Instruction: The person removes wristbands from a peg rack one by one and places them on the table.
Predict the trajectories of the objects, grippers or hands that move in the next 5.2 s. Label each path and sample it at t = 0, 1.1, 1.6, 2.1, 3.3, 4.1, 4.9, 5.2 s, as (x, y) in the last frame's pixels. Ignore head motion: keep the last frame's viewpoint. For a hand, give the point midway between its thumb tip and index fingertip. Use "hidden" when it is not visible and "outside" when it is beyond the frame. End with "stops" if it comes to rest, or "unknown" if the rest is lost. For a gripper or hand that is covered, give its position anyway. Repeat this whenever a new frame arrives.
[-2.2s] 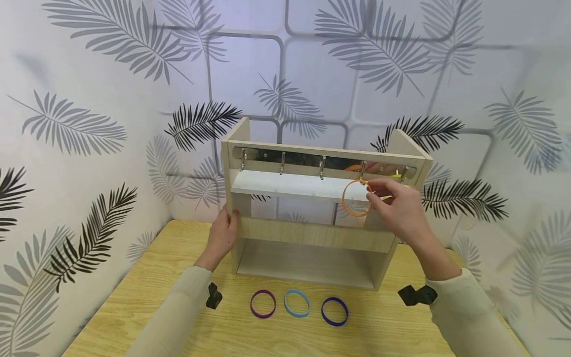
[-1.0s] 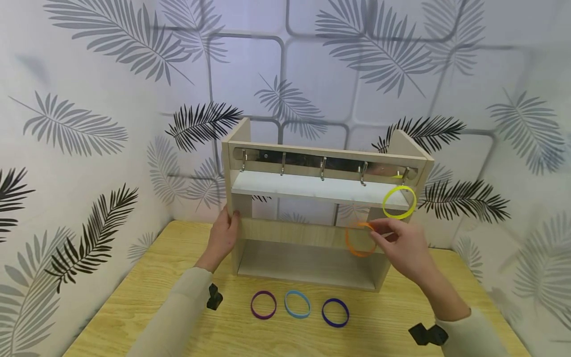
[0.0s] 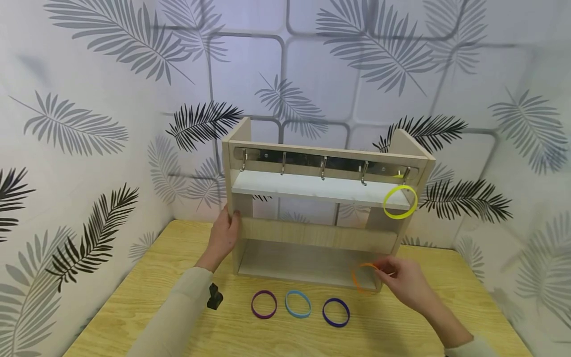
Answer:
orange wristband: (367, 279) (371, 307) stops
right hand: (367, 263) (371, 282) (369, 288) (368, 292) (379, 267) (397, 231) (406, 204) (404, 200)

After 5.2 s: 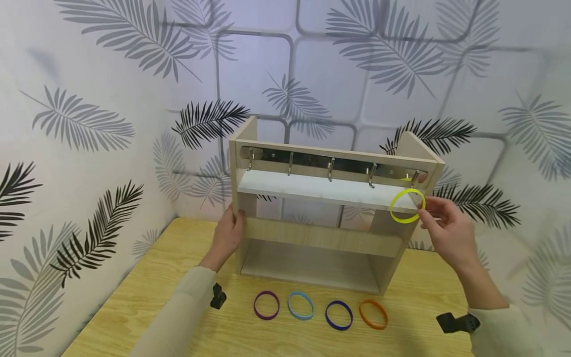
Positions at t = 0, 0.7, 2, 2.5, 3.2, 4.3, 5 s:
yellow wristband: (408, 205) (408, 206) (382, 240) (360, 268) (328, 307) (307, 340) (299, 341)
right hand: (411, 203) (414, 202) (389, 231) (367, 253) (334, 287) (315, 315) (307, 318)

